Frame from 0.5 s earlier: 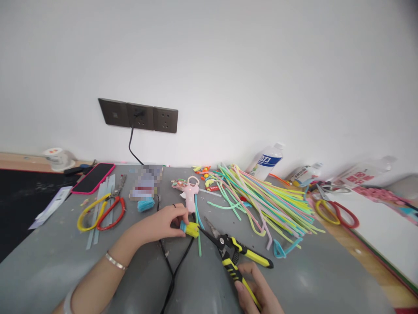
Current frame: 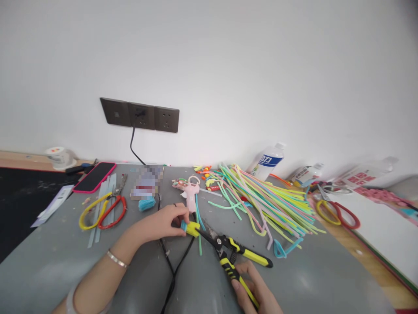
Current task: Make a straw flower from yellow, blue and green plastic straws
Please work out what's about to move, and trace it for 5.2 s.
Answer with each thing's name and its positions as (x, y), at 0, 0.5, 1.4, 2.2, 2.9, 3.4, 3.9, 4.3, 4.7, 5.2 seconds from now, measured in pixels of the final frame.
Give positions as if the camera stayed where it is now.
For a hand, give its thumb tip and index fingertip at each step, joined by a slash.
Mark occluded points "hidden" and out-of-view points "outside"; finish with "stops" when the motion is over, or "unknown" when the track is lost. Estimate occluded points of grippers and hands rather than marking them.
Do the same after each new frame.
yellow and blue straw flower piece: (191, 228) (190, 219) (196, 216) (215, 189) (210, 194) (211, 196) stops
black and yellow snips: hidden (244, 248) (228, 251) stops
light green straw: (224, 207) (224, 207) (224, 207) (224, 207) hidden hidden (228, 208) (226, 209) (216, 221) (264, 187)
left hand: (184, 234)/(186, 227) (185, 222)/(188, 214) (189, 214)/(191, 204) (175, 193)/(179, 187) (182, 215)/(185, 205) (174, 214)/(183, 207) (178, 207)/(184, 202) (178, 202)/(182, 200) (189, 207)/(196, 205) (190, 208)/(194, 208)

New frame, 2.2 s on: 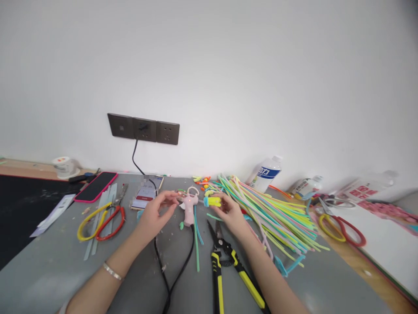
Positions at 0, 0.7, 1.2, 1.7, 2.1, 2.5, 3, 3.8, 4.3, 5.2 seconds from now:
light green straw: (216, 218) hidden hidden (224, 221) (222, 221) (206, 233) (259, 201) (184, 223) (186, 217) (190, 216)
left hand: (174, 204)/(178, 199) (181, 227)/(184, 217) (172, 226)/(182, 219) (176, 218)/(183, 214) (177, 214)/(181, 212) (187, 219)/(195, 217) (189, 220)/(193, 220) (184, 216)/(185, 225) (177, 222)/(180, 224) (188, 219)/(188, 216)
right hand: (212, 205)/(212, 199) (209, 210)/(208, 203) (211, 210)/(211, 196) (228, 202)/(230, 200) (234, 221)/(231, 223) (225, 221)/(219, 227) (260, 190)/(264, 195) (201, 213)/(194, 214) (196, 209)/(192, 213) (193, 215)/(193, 218)

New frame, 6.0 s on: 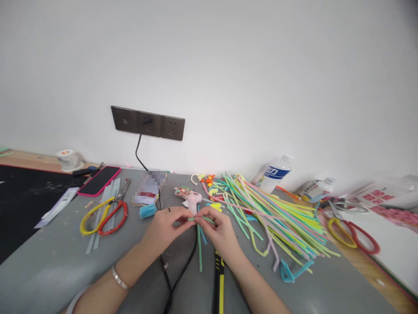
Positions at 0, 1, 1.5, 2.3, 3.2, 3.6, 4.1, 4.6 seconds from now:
left hand: (192, 219)/(193, 219) (188, 218)/(192, 216) (188, 216)/(184, 225) (194, 222)/(188, 229) (195, 212)/(193, 223) (194, 228)/(185, 235) (195, 224)/(188, 231) (195, 215)/(187, 224)
right hand: (195, 218)/(196, 221) (199, 220)/(196, 221) (199, 219)/(194, 223) (198, 224)/(197, 230) (201, 218)/(197, 221) (194, 225)/(191, 229) (197, 222)/(196, 226) (199, 223)/(196, 228)

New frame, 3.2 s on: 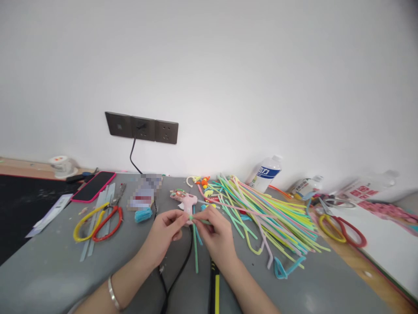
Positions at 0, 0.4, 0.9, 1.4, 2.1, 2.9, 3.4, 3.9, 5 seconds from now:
light green straw: (199, 221) (195, 227) (193, 226) (192, 219) (192, 222) (194, 230) (209, 251) (211, 249) (203, 239)
left hand: (190, 214)/(188, 225) (189, 230)/(180, 237) (190, 226)/(183, 233) (189, 217)/(182, 226) (191, 220)/(186, 222) (193, 231)/(197, 227) stops
right hand: (196, 219)/(191, 222) (189, 227)/(186, 231) (192, 224)/(190, 228) (193, 225)/(191, 229) (191, 224)/(191, 227) (193, 230)/(196, 235) (194, 231)/(198, 235) (193, 231)/(198, 232) (193, 225)/(196, 236)

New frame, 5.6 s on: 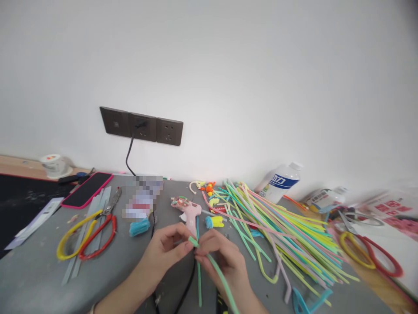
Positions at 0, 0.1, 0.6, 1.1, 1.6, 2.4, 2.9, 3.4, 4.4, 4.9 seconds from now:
light green straw: (215, 263) (220, 260) (219, 266) (221, 242) (222, 250) (211, 241) (208, 243) (215, 237) (202, 245) (209, 244)
left hand: (194, 242)/(193, 246) (196, 244)/(195, 239) (195, 240)/(192, 244) (195, 246)/(194, 247) (193, 244)/(196, 246) (197, 240)/(192, 237) (195, 236)/(189, 247) (192, 236)/(185, 250) (204, 283)/(193, 290) (207, 270)/(202, 277)
right hand: (197, 254)/(198, 259) (200, 247)/(200, 253) (200, 248)/(197, 249) (202, 239)/(202, 243) (203, 243)/(204, 248) (201, 242)/(206, 251) (200, 245)/(201, 255) (205, 242)/(205, 251) (194, 269)/(196, 266) (198, 261)/(198, 259)

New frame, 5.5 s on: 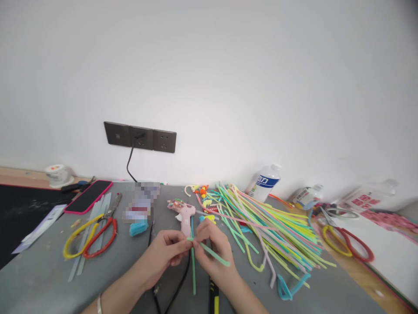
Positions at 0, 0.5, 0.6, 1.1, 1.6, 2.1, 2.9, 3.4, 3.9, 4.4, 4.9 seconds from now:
light green straw: (209, 250) (204, 257) (203, 257) (209, 233) (207, 231) (207, 231) (204, 242) (199, 227) (200, 225) (195, 228) (200, 231)
left hand: (194, 241)/(185, 255) (187, 233)/(185, 246) (187, 233)/(186, 244) (186, 239)/(189, 237) (185, 238)/(189, 242) (184, 237)/(187, 241) (181, 237)/(185, 239) (192, 238)/(188, 246) (194, 242)/(185, 254) (195, 253)/(191, 259) (196, 251)/(191, 258)
right hand: (195, 241)/(198, 251) (191, 246)/(191, 256) (191, 244)/(190, 253) (196, 233)/(196, 237) (194, 231)/(195, 239) (193, 231)/(195, 240) (189, 236)/(191, 241) (190, 234)/(191, 241) (192, 240)/(193, 246) (191, 247)/(192, 246) (192, 243)/(193, 244)

